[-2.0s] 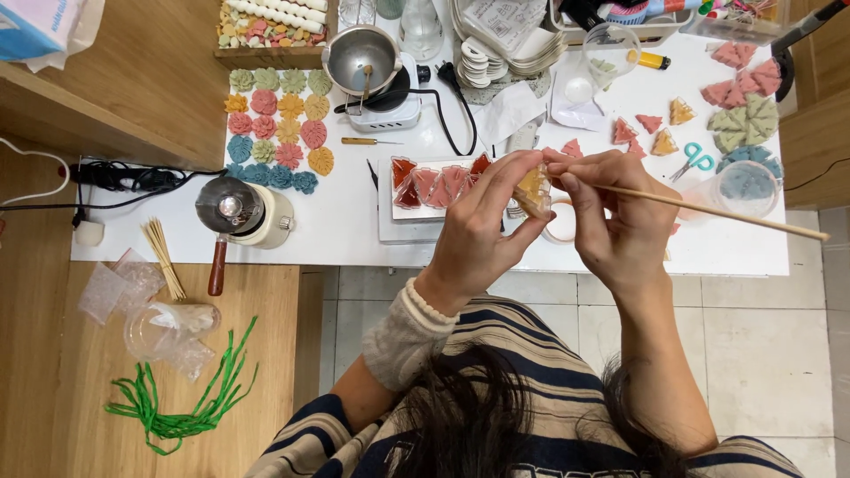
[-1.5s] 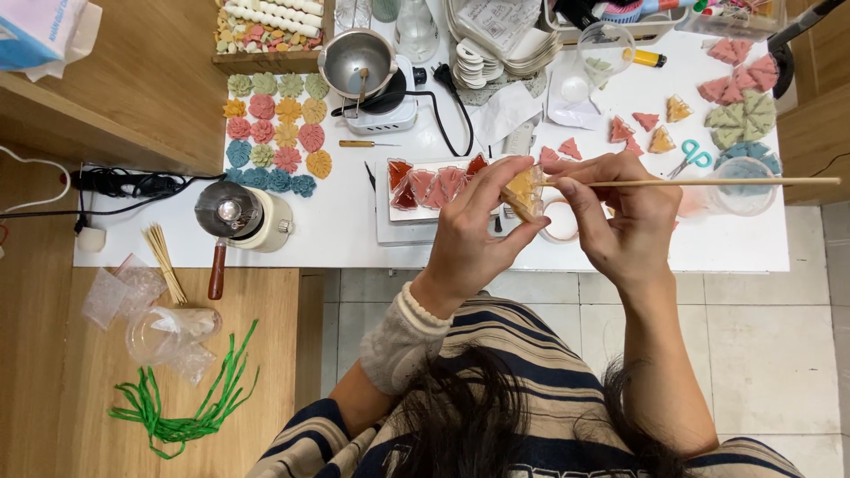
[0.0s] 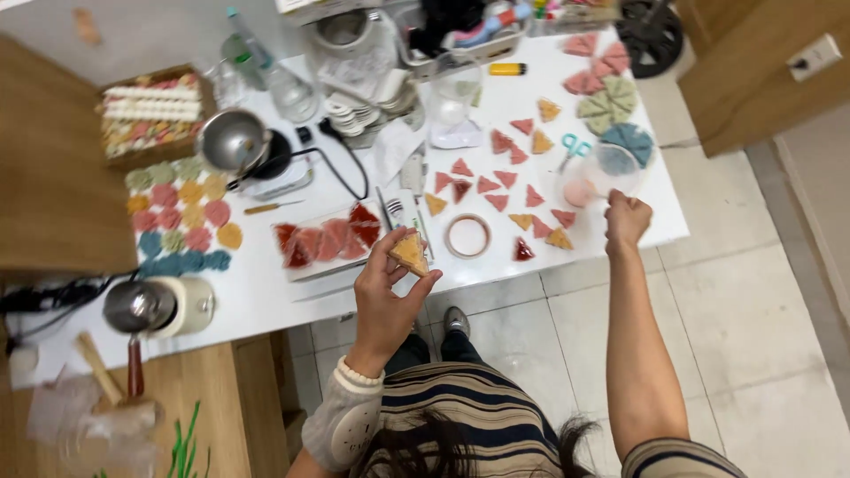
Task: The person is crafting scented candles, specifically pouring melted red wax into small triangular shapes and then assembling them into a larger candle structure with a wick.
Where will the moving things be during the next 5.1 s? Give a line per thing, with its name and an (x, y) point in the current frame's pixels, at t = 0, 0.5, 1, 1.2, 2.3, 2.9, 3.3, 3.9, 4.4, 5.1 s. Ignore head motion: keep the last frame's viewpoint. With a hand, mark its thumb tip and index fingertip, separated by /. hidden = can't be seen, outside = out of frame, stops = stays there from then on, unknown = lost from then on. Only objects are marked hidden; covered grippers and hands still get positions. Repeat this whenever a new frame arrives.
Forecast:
yellow triangular wax piece: (410, 252) (247, 324) (97, 391) (106, 394) (116, 396) (157, 343) (181, 312) (181, 318) (178, 329) (181, 322)
clear triangular plastic mold: (410, 254) (248, 325) (98, 392) (107, 395) (117, 397) (158, 344) (181, 313) (182, 320) (179, 330) (181, 323)
long wooden skewer: (513, 270) (371, 270) (247, 270) (243, 277) (241, 288) stops
clear plastic cup with pink wax residue: (602, 173) (457, 174) (214, 300) (220, 303) stops
metal fork: (398, 218) (398, 218) hidden hidden hidden hidden hidden (424, 219) (196, 313) (194, 313)
left hand: (437, 274)/(406, 227) (280, 325)/(230, 303) (130, 392)/(81, 373) (138, 398)/(91, 383) (144, 400)/(108, 383) (193, 325)/(187, 294) (198, 331)/(165, 290) (200, 335)/(164, 298) (193, 337)/(142, 305) (197, 330)/(156, 305)
right hand: (614, 190)/(610, 203) (501, 194)/(513, 218) (229, 303)/(245, 314) (227, 305)/(243, 312) (278, 299)/(291, 276) (297, 338)/(302, 331) (320, 319)/(328, 333) (432, 236)/(431, 251) (213, 304)/(229, 311) (206, 308)/(216, 290)

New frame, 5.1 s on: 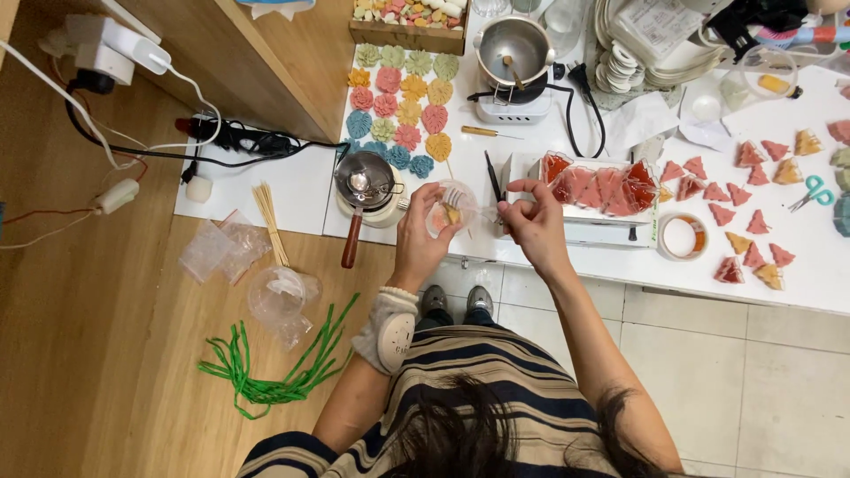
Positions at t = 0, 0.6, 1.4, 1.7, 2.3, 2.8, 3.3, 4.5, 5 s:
yellow triangular wax piece: (450, 211) (454, 203) (446, 200) (448, 210) (466, 220) (460, 223) (463, 216) (448, 224) (443, 209)
clear triangular plastic mold: (450, 212) (454, 205) (446, 202) (448, 213) (466, 221) (460, 225) (461, 215) (447, 222) (443, 209)
metal fork: (475, 207) (479, 203) (505, 217) (481, 191) (451, 128) stops
left hand: (459, 225)/(437, 185) (464, 224)/(438, 188) (457, 214)/(432, 186) (425, 198)/(446, 210) (462, 225)/(470, 217) (455, 227)/(442, 192) (452, 210)/(444, 185) (444, 202)/(457, 198) (421, 189)/(449, 185)
right hand: (500, 207)/(508, 193) (499, 210)/(506, 192) (523, 222)/(527, 220) (484, 233)/(493, 224) (478, 222)/(472, 215) (474, 219)/(470, 216) (471, 217)/(462, 216) (460, 211)/(465, 208) (468, 201)/(468, 198)

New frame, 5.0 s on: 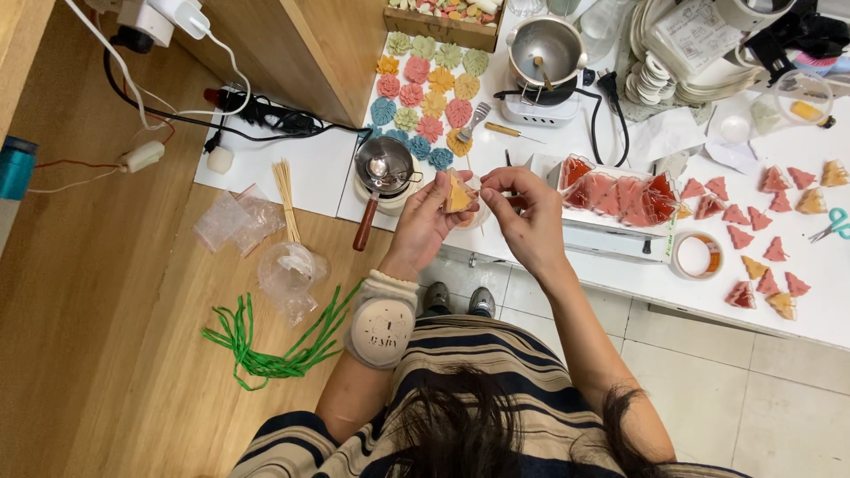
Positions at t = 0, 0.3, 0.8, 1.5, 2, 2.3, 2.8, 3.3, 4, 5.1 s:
yellow triangular wax piece: (458, 198) (461, 201) (459, 202) (466, 207) (408, 219) (339, 288) (276, 449) (276, 409) (358, 340) (487, 256)
clear triangular plastic mold: (458, 198) (461, 201) (459, 202) (466, 207) (408, 219) (339, 288) (276, 449) (276, 409) (358, 340) (488, 260)
long wooden skewer: (473, 199) (473, 199) (473, 199) (473, 199) (473, 199) (473, 199) (473, 199) (473, 199) (489, 220) (510, 246)
short thin candle wick: (477, 190) (476, 190) (476, 190) (530, 201) (480, 209) (406, 240) hidden hidden hidden hidden
left hand: (438, 175)/(467, 175) (443, 180)/(469, 177) (439, 180)/(467, 179) (447, 185)/(475, 190) (383, 204)/(409, 201) (309, 286)/(333, 270) (248, 466)/(266, 436) (245, 417)/(269, 393) (329, 337)/(357, 324) (474, 224)/(500, 235)
right hand: (485, 191)/(485, 187) (477, 197)/(478, 191) (486, 190)/(488, 187) (533, 210)/(531, 209) (488, 213)/(491, 216) (412, 247)/(415, 247) (298, 324)/(301, 319) (393, 285)/(395, 275) (482, 249)/(496, 249) (504, 217)/(499, 218)

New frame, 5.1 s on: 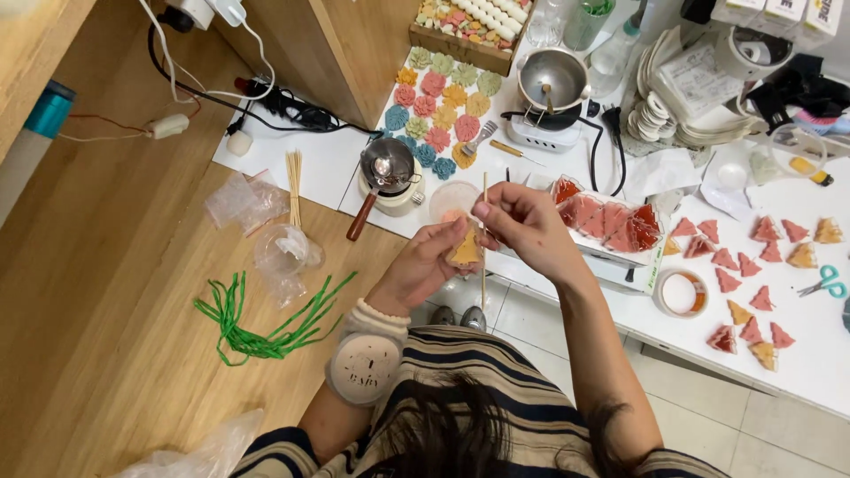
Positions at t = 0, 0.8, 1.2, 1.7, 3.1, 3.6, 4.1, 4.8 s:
yellow triangular wax piece: (465, 250) (439, 202) (440, 200) (429, 190) (438, 192) (449, 191) (402, 142) (378, 156)
clear triangular plastic mold: (465, 254) (438, 204) (439, 202) (428, 194) (425, 194) (420, 190) (366, 169) (377, 151)
long wooden skewer: (485, 239) (522, 212) (498, 215) (503, 208) (491, 213) (487, 214) (456, 154) (414, 128)
left hand: (456, 217)/(480, 231) (416, 191)/(439, 186) (423, 194)/(440, 184) (408, 185)/(426, 175) (405, 184)/(419, 172) (403, 184)/(419, 171) (350, 163)/(362, 154) (385, 158)/(388, 144)
right hand: (483, 212)/(480, 214) (574, 223)/(562, 227) (527, 224)/(530, 223) (544, 215)/(533, 213) (527, 221)/(513, 221) (518, 225)/(507, 225) (494, 158)/(481, 160) (411, 125)/(410, 135)

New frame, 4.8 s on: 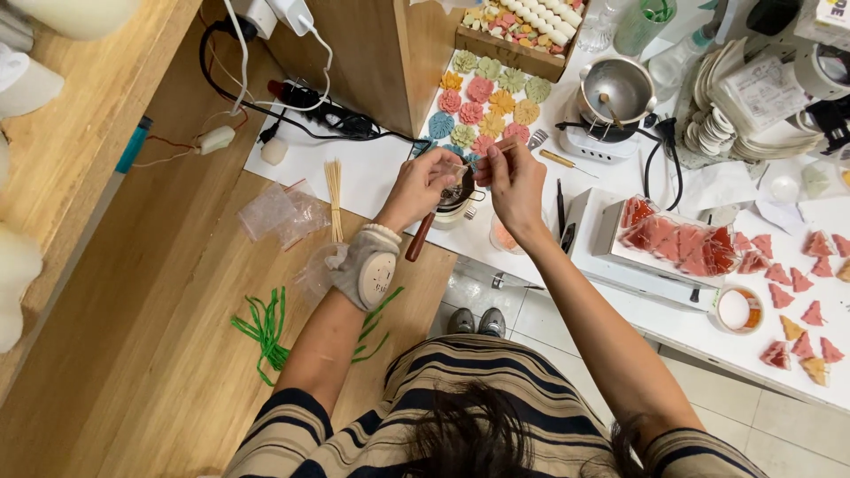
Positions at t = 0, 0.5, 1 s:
clear triangular plastic mold: (445, 170) (431, 158) (451, 185)
long wooden skewer: (499, 151) (503, 159) (554, 187)
left hand: (453, 178)/(457, 163) (441, 160)/(443, 145) (443, 181)/(454, 164)
right hand: (492, 147)/(489, 157) (517, 148)/(512, 156) (594, 182)/(582, 184)

